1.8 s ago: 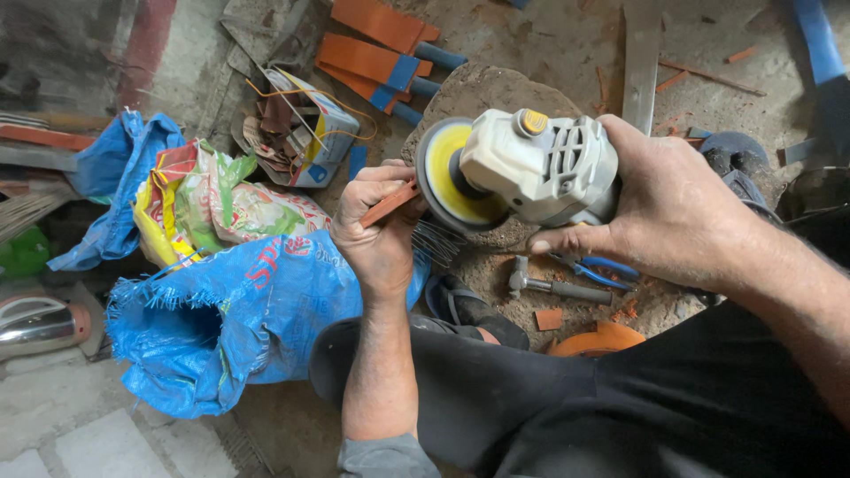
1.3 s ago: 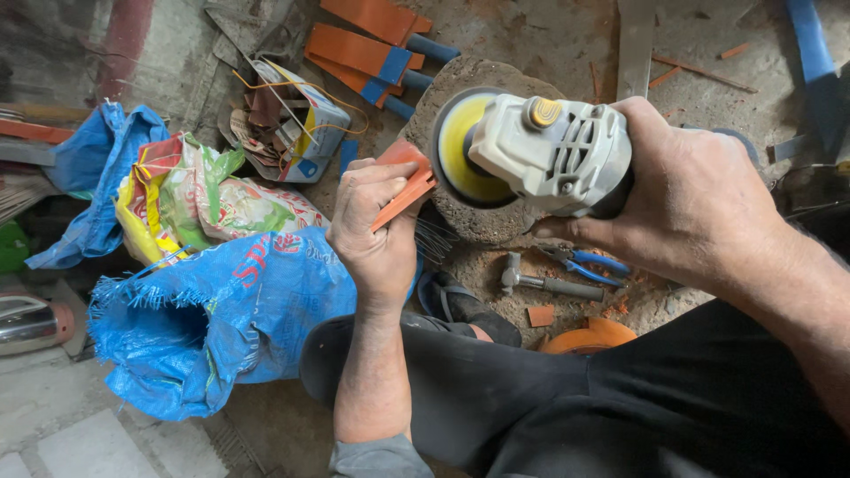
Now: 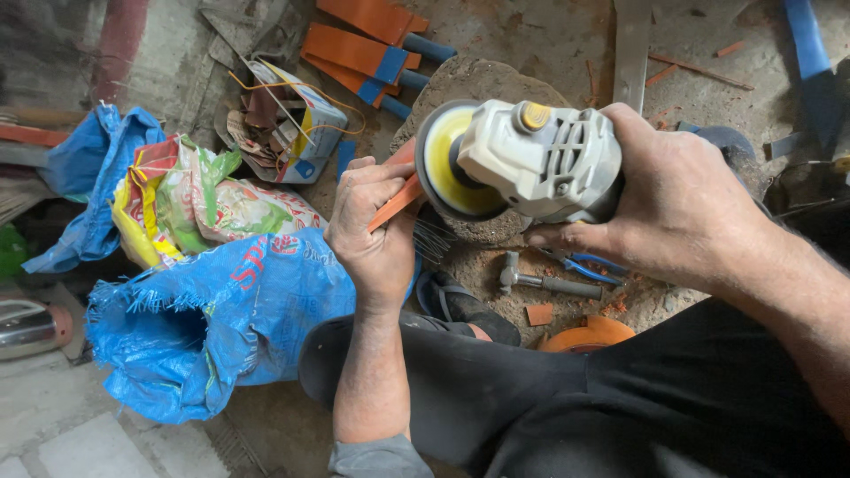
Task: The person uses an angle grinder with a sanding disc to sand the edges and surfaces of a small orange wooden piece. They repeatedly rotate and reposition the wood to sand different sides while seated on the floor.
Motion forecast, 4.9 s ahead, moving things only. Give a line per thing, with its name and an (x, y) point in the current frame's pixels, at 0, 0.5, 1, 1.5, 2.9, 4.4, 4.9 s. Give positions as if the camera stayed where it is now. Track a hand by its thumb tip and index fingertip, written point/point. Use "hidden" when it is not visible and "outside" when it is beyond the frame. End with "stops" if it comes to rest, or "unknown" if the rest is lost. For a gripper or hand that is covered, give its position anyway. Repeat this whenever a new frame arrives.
angle grinder with yellow sanding disc: (571, 170) (572, 163) (563, 168) (554, 169) (597, 156) (657, 129) (761, 171)
long flat orange piece with rivets: (401, 190) (396, 199) (390, 200) (377, 200) (418, 170) (454, 174) (483, 194)
left hand: (429, 183)/(403, 189) (428, 190)/(402, 192) (423, 195)/(392, 192) (420, 197)/(389, 190) (345, 178)/(330, 183) (444, 160)/(437, 146) (471, 213)/(461, 173)
right hand: (555, 235)/(589, 139) (538, 235)/(571, 144) (524, 235)/(552, 144) (529, 243)/(545, 146) (551, 187)/(577, 138) (602, 151)/(626, 101) (695, 203)/(715, 116)

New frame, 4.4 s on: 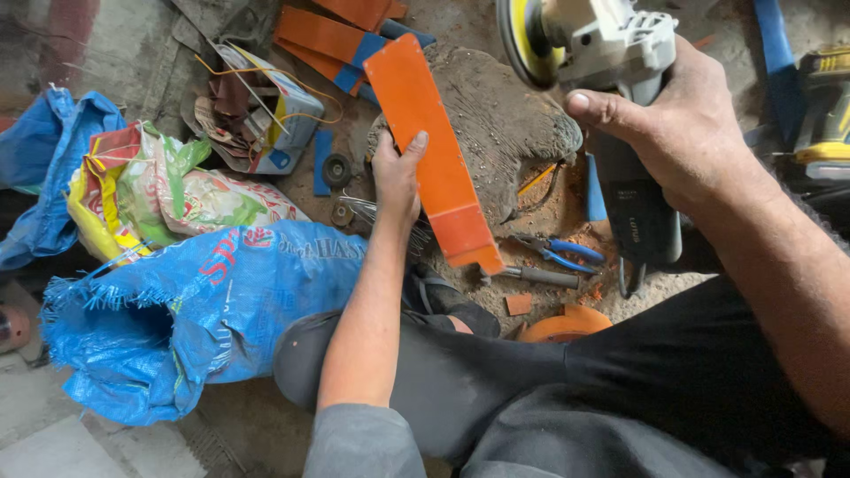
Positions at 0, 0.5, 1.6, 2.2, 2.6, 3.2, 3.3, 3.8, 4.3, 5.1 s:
angle grinder with yellow sanding disc: (624, 93) (715, 114) (701, 120) (568, 155) (524, 158) (520, 161) (534, 151) (522, 163) (530, 158) (520, 168)
long flat orange piece with rivets: (433, 153) (462, 175) (451, 169) (405, 162) (373, 157) (372, 161) (389, 157) (377, 164) (392, 150) (381, 158)
left hand: (422, 138)/(416, 125) (450, 195)/(440, 154) (451, 233)/(447, 196) (394, 179)/(382, 154) (397, 162)/(385, 131) (397, 163)/(389, 126) (412, 159)/(399, 136) (401, 169)/(394, 134) (405, 158)/(386, 138) (405, 159)/(391, 134)
right hand: (572, 114)/(596, 68) (655, 145)/(675, 66) (622, 155)/(649, 72) (523, 201)/(545, 117) (487, 216)/(509, 132) (487, 220)/(506, 121) (497, 209)/(523, 128) (487, 219)/(510, 131) (499, 205)/(534, 143) (491, 215)/(525, 147)

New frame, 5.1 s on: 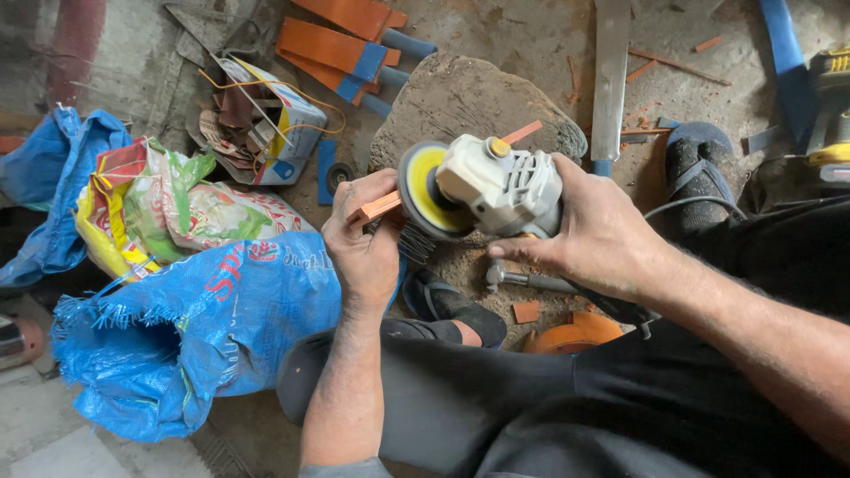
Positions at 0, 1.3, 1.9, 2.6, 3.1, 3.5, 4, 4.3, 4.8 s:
angle grinder with yellow sanding disc: (529, 206) (530, 210) (528, 210) (591, 158) (605, 157) (572, 197) (544, 230) (541, 235) (540, 225)
long flat orange piece with rivets: (389, 202) (394, 213) (395, 218) (439, 185) (404, 148) (421, 217) (397, 233) stops
left hand: (413, 201)/(399, 179) (408, 211)/(400, 186) (409, 219)/(407, 186) (443, 237)/(436, 209) (438, 239)/(434, 225) (409, 222)/(410, 202) (419, 220)/(405, 198) (415, 218)/(403, 200) (410, 225)/(405, 196)
right hand: (500, 256)/(532, 183) (495, 271)/(527, 190) (493, 273)/(524, 191) (552, 188)/(570, 134) (566, 173)/(582, 122) (534, 253)/(561, 167) (518, 292)/(527, 202) (514, 294)/(523, 204) (506, 285)/(532, 207)

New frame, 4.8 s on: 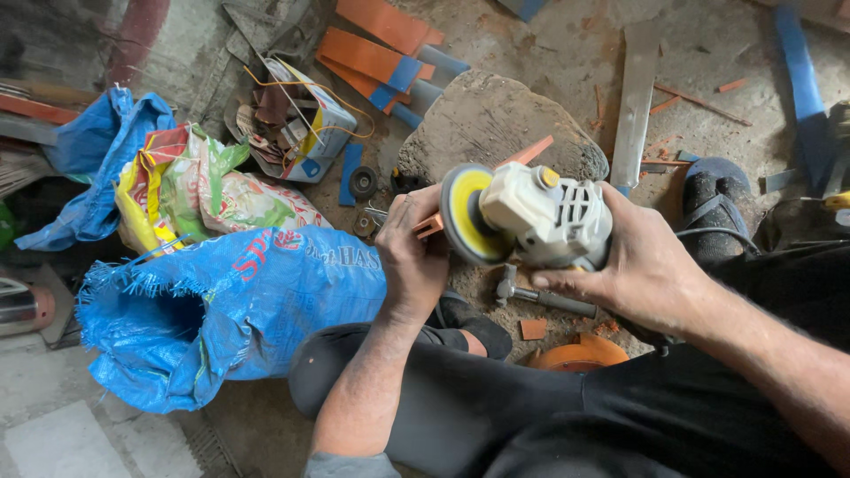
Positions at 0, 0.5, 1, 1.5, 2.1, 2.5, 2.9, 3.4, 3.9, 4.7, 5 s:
angle grinder with yellow sanding disc: (574, 232) (577, 210) (569, 209) (577, 213) (597, 204) (593, 209) (599, 205) (603, 197) (595, 199) (572, 220) (577, 218)
long flat orange piece with rivets: (432, 223) (453, 198) (450, 201) (457, 197) (482, 189) (480, 190) (484, 184) (484, 184) (481, 187) (453, 206) (461, 203)
left hand: (444, 221)/(445, 191) (454, 210)/(442, 190) (453, 208)/(440, 190) (456, 207)/(443, 189) (458, 215)/(441, 198) stops
right hand: (536, 287)/(566, 215) (537, 250)/(577, 190) (533, 250)/(574, 194) (538, 250)/(575, 183) (559, 244)/(607, 193) (555, 248)/(609, 202) (567, 247)/(617, 199) (563, 230)/(614, 181) (553, 237)/(604, 182) (533, 267)/(578, 204) (534, 261)/(583, 199)

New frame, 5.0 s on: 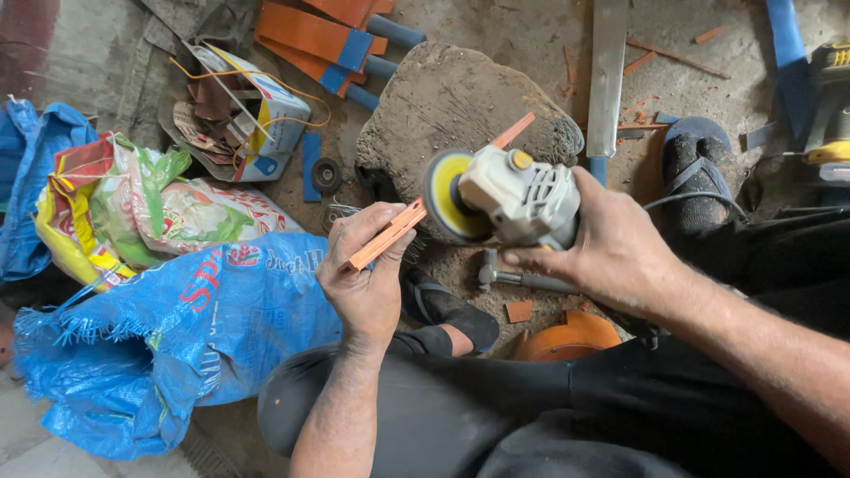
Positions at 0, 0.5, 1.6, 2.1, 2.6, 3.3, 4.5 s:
angle grinder with yellow sanding disc: (545, 212) (525, 229) (525, 229) (549, 199) (625, 168) (644, 154) (572, 208)
long flat orange piece with rivets: (414, 212) (388, 235) (389, 237) (418, 208) (465, 228) (449, 189) (408, 220)
left hand: (411, 229)/(390, 212) (405, 226)/(390, 207) (404, 228)/(388, 206) (412, 229)/(390, 212) (451, 278)/(433, 246) (470, 362)/(431, 268) (398, 236)/(378, 220)
right hand: (502, 265)/(550, 189) (500, 291)/(540, 206) (488, 289)/(528, 197) (506, 254)/(557, 184) (577, 186)/(615, 140) (586, 176)/(620, 121) (532, 264)/(570, 182)

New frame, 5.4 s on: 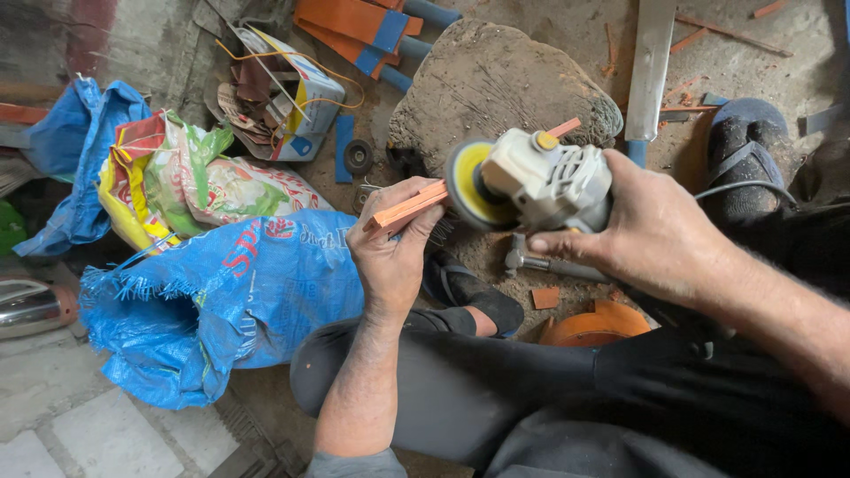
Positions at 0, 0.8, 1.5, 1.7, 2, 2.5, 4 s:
angle grinder with yellow sanding disc: (571, 194) (559, 208) (557, 212) (547, 228) (574, 190) (577, 188) (613, 176)
long flat orange piece with rivets: (436, 194) (419, 217) (415, 222) (537, 150) (440, 203) (446, 199) (475, 185)
right hand: (525, 254)/(587, 187) (519, 277)/(570, 201) (528, 285)/(585, 214) (513, 302)/(549, 206) (531, 252)/(587, 182) (536, 249)/(589, 173) (569, 219)/(628, 160)

